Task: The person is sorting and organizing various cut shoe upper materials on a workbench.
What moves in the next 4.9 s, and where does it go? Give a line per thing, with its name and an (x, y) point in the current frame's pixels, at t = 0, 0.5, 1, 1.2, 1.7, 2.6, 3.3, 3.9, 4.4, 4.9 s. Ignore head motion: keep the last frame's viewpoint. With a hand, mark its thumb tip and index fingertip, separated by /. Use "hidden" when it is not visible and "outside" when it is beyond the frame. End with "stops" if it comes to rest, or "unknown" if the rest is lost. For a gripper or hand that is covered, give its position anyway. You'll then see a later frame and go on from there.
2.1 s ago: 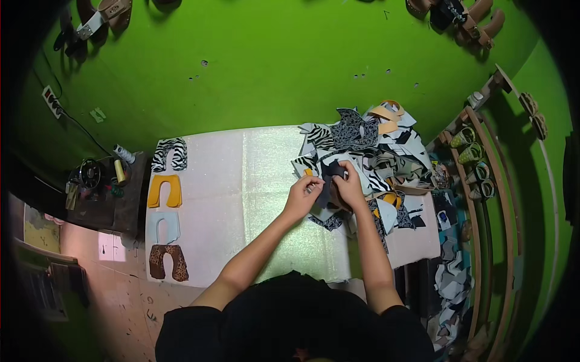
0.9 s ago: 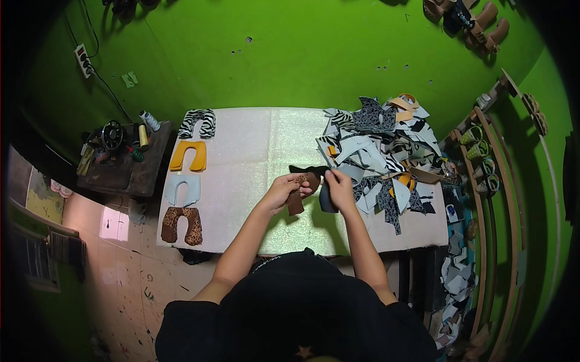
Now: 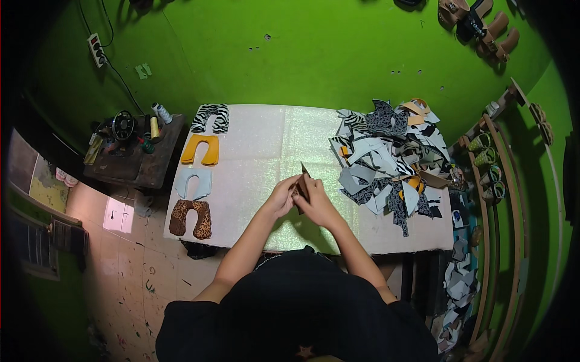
leopard-print shoe upper pieces: (302, 185) (293, 190) (290, 191) (284, 192) (273, 198) (247, 210) (217, 204) (199, 213) (196, 214) (190, 216)
left hand: (298, 178)/(306, 177) (293, 181)/(300, 178) (286, 192)/(293, 185) (284, 195)/(291, 196) (271, 203)/(280, 209) (249, 208)/(256, 220) (204, 217)/(210, 213) (182, 215)/(179, 208) (194, 222)/(191, 209) (207, 207)/(201, 194)
right hand: (296, 197)/(308, 174) (308, 192)/(315, 171) (299, 191)/(299, 164) (296, 194)/(288, 167) (282, 204)/(270, 175) (249, 198)/(245, 197) (230, 190)/(233, 192) (210, 211)/(215, 211) (207, 225)/(203, 209) (231, 216)/(228, 205)

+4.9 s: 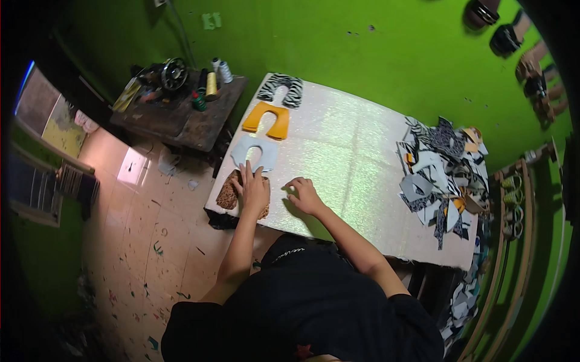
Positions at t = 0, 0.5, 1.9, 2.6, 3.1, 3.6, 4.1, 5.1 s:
pale gray shoe upper piece: (415, 185) (415, 185) (399, 180) (390, 177) (393, 175) (392, 183) (386, 183) (400, 201)
pale gray shoe upper piece: hidden (437, 179) (437, 179) (429, 175) (445, 177) (430, 184) (427, 185) (420, 194)
left hand: (265, 183)/(260, 168) (358, 198)/(360, 186) (394, 187)/(391, 182) (385, 183)/(384, 181) (395, 180)/(395, 177) (393, 185)/(398, 171) (392, 182)/(392, 175) (414, 192)/(415, 190)
right hand: (290, 197)/(288, 186) (374, 198)/(378, 190) (431, 189)/(437, 182) (414, 178)/(414, 178) (452, 170)/(448, 166) (435, 176)/(436, 169) (425, 186)/(425, 189) (414, 197)/(414, 188)

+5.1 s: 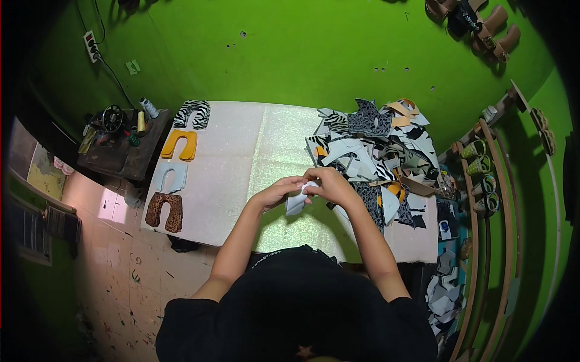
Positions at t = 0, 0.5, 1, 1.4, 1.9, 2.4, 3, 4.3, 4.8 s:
pale gray shoe upper piece: (296, 199) (278, 199) (240, 197) (214, 190) (200, 186) (195, 181) (187, 182) (176, 176) (173, 174)
pale gray shoe upper piece: (310, 187) (303, 188) (267, 188) (240, 184) (224, 172) (208, 176) (201, 179) (179, 177) (176, 175)
left hand: (302, 186)/(313, 183) (286, 197)/(294, 184) (247, 188)/(256, 180) (219, 181)/(228, 172) (199, 180)/(211, 173) (195, 180)/(204, 176) (189, 184)/(198, 182) (166, 179)/(165, 173) (165, 183)/(163, 173)
right hand: (308, 191)/(307, 181) (305, 197)/(303, 176) (271, 195)/(264, 173) (244, 190)/(243, 184) (228, 166)/(233, 154) (211, 184)/(227, 156) (207, 184)/(218, 161) (193, 183)/(197, 178) (191, 184)/(196, 178)

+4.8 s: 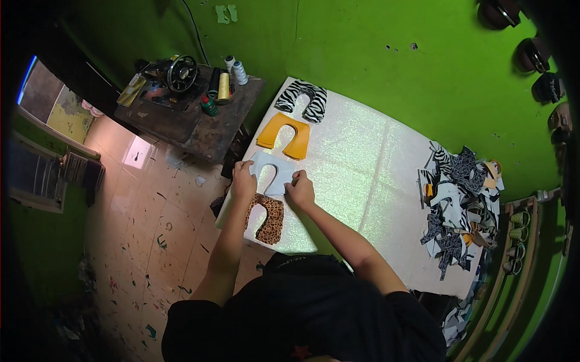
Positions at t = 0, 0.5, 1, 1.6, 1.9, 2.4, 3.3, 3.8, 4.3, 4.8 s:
olive green shoe upper pieces: (484, 214) (484, 214) (484, 214) (484, 214) (484, 214) (484, 214) (489, 221) (488, 224) (467, 227) (454, 226)
left hand: (254, 176)/(252, 163) (270, 181)/(267, 167) (338, 207)/(341, 195) (409, 229)/(413, 222) (425, 231)/(429, 225) (442, 231)/(453, 222) (433, 235)/(442, 224) (464, 218)/(462, 222) (461, 215)/(458, 216) (451, 220)/(448, 221)
right hand: (289, 185)/(295, 178) (289, 194)/(288, 181) (357, 209)/(359, 201) (445, 228)/(451, 222) (436, 235)/(445, 230) (448, 237)/(449, 233) (482, 219)/(485, 222) (475, 228)/(475, 229) (456, 234)/(456, 232) (455, 231)/(463, 225)

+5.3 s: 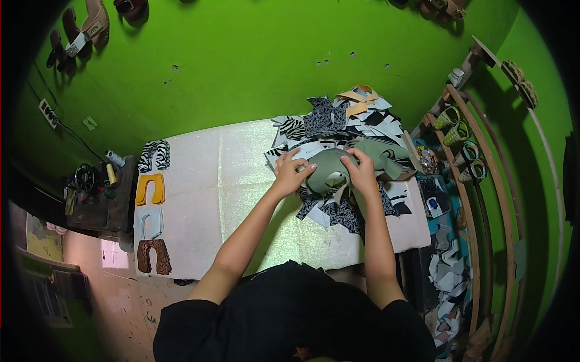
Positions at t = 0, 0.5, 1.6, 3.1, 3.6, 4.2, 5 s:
olive green shoe upper pieces: (327, 167) (296, 182) (221, 219) (217, 208) (219, 209) (217, 221) (200, 184)
left hand: (314, 168)/(307, 169) (289, 180)/(302, 167) (221, 201)/(240, 204) (234, 222)/(237, 218) (223, 229)/(222, 226) (232, 224)/(227, 216) (199, 202)/(203, 194)
right hand: (342, 157)/(345, 156) (313, 163)/(317, 154) (232, 204)/(230, 196) (233, 194)/(230, 188) (240, 193)/(243, 190) (235, 200)/(231, 195) (223, 178)/(226, 178)

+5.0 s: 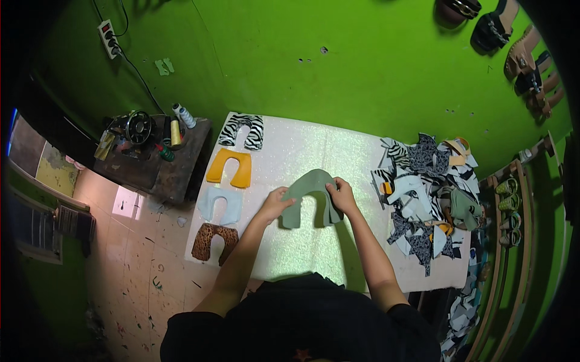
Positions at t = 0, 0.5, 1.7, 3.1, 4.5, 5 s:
olive green shoe upper pieces: (312, 187) (294, 134) (292, 140) (294, 140) (300, 163) (295, 136)
left hand: (296, 203)/(299, 194) (277, 147)/(269, 137) (270, 161)/(269, 157) (272, 157)/(269, 157) (284, 138)/(281, 138) (269, 133)/(268, 131)
right hand: (327, 185)/(328, 185) (311, 145)/(318, 138) (290, 157)/(294, 159) (316, 160)/(318, 161) (323, 153)/(322, 154) (314, 145)/(315, 140)

